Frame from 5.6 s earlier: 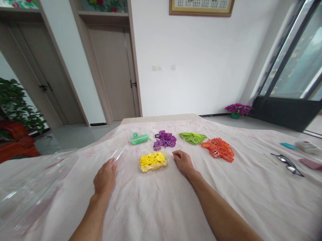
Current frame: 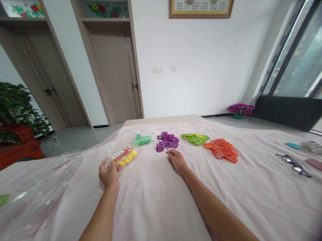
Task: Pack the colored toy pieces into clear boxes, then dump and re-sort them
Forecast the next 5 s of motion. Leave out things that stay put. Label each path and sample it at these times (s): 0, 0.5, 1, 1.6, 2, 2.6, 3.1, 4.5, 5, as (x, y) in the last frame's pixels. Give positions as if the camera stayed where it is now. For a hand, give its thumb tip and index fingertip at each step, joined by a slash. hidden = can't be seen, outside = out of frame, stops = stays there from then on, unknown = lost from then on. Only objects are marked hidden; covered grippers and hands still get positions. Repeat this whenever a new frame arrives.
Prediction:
clear box of yellow pieces: (125, 159) (119, 155) (123, 147) stops
clear lid with red label: (122, 155) (118, 151) (122, 143) stops
clear plastic box: hidden hidden hidden (57, 168) (60, 170) (53, 175) (55, 175) (159, 172) (152, 179)
larger clear lid with red label: hidden hidden hidden (60, 160) (62, 164) (51, 168) (56, 168) (146, 157) (123, 153)
left hand: (115, 161)/(107, 159) (119, 159)/(111, 157) (120, 157)/(119, 152) (78, 161)/(80, 158) (83, 164)/(83, 163) (79, 165)/(75, 163) (82, 163)/(83, 162) (142, 164)/(144, 157) (118, 161)/(114, 157)
right hand: (169, 155)/(166, 154) (169, 155)/(166, 154) (169, 156)/(165, 155) (168, 155)/(165, 155) (168, 155)/(165, 155) (168, 155)/(165, 155) (168, 155)/(165, 155) (167, 153)/(164, 154) (163, 165)/(159, 165)

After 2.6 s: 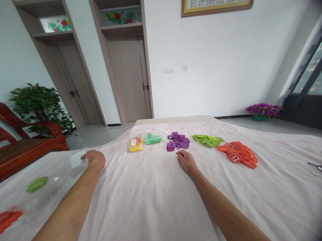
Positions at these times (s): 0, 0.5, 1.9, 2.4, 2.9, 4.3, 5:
clear plastic box: (80, 165) (81, 165) (170, 170) (163, 177) (169, 160) (175, 133) (185, 148)
larger clear lid with red label: (78, 159) (82, 159) (157, 156) (136, 151) (133, 158) (136, 160) (123, 159)
pile of purple toy pieces: (178, 141) (178, 141) (178, 141) (178, 141) (178, 141) (177, 143) (181, 159)
left hand: (99, 158)/(96, 156) (101, 156)/(102, 155) (154, 161)/(155, 155) (132, 157)/(128, 153) (125, 158)/(121, 155) (126, 157)/(125, 156) (115, 165)/(110, 161)
right hand: (179, 155)/(176, 155) (179, 155)/(176, 155) (179, 153)/(175, 154) (174, 164)/(170, 163) (184, 163)/(173, 151) (185, 135)/(179, 125) (200, 147)/(191, 135)

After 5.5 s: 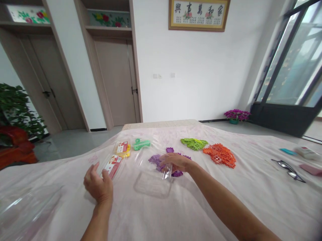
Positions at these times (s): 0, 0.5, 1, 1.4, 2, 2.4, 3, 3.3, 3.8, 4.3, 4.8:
clear plastic box: (153, 175) (147, 178) (151, 180) (152, 180) (152, 180) (152, 179) stops
purple gear ring pieces: hidden hidden (174, 160) (161, 158) (154, 179) (154, 179) (154, 179) (154, 179) (154, 179) (154, 179) hidden
bunch of purple gear pieces: hidden hidden hidden hidden hidden hidden (183, 162) (182, 163) (185, 161) (185, 155) (147, 176)
left hand: (105, 169)/(101, 164) (134, 170)/(138, 164) (134, 171)/(139, 168) (140, 176)/(144, 168) (140, 177)/(144, 170) (139, 175)/(143, 173) (138, 175)/(143, 172) (138, 175)/(143, 172) (138, 175)/(143, 172) (138, 175)/(143, 171) (137, 174)/(137, 161)
right hand: (162, 163)/(160, 159) (173, 157)/(176, 153) (174, 157)/(175, 156) (163, 155)/(166, 157) (171, 157)/(168, 156) (179, 173)/(178, 168) (187, 160)/(187, 163) (185, 165)/(186, 164) (185, 157)/(186, 159) (184, 148)/(184, 149) (155, 167)/(155, 169)

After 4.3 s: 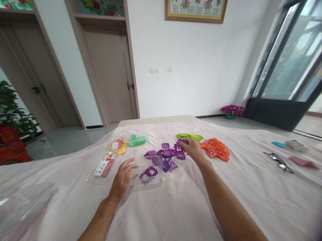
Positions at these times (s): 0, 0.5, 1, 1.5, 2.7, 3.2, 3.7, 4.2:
bunch of purple gear pieces: (180, 150) (140, 171) (140, 171) (140, 171) hidden hidden hidden hidden
purple gear piece: hidden hidden hidden hidden hidden (164, 154) (162, 154) (151, 152)
left hand: (132, 170)/(137, 167) (131, 170)/(131, 157) (133, 171)/(139, 168) (132, 170)/(137, 168) (132, 170)/(138, 168) (143, 176)/(148, 169) (149, 178)/(147, 181) (148, 178)/(147, 181)
right hand: (179, 143)/(180, 144) (149, 162)/(149, 164) (172, 163)/(169, 158) (173, 162)/(171, 163) (148, 165)/(146, 169) (165, 160)/(164, 155) (166, 163)/(163, 157) (157, 150)/(154, 148)

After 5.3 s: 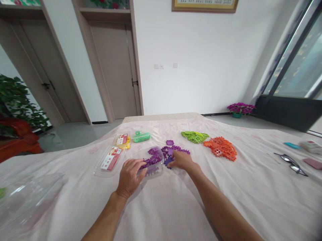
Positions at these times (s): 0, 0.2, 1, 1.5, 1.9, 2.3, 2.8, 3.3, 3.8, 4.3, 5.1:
dark violet square toy piece: (168, 162) (168, 162) (186, 154) (167, 146) (151, 161) (151, 161) (151, 161) (151, 161) (151, 161) (151, 161) hidden
bunch of purple square and gear pieces: hidden hidden hidden hidden hidden (172, 152) (178, 150) (174, 149) (177, 147) (176, 145) (156, 158)
left hand: (145, 168)/(146, 164) (140, 165)/(143, 161) (136, 162)/(138, 156) (136, 162)/(138, 155) (136, 162)/(138, 156) (136, 161)/(138, 156) (134, 161)/(136, 155) (135, 162)/(137, 156) (135, 162)/(137, 156) (135, 161)/(137, 156) (149, 172)/(152, 159)
right hand: (169, 165)/(172, 158) (169, 168)/(170, 158) (187, 155)/(188, 153) (168, 146)/(169, 143) (174, 149)/(172, 146) (172, 156)/(173, 148) (178, 151)/(181, 146) (178, 153)/(179, 145) (180, 147)/(180, 148) (180, 143)/(181, 147) (171, 148)/(168, 144)

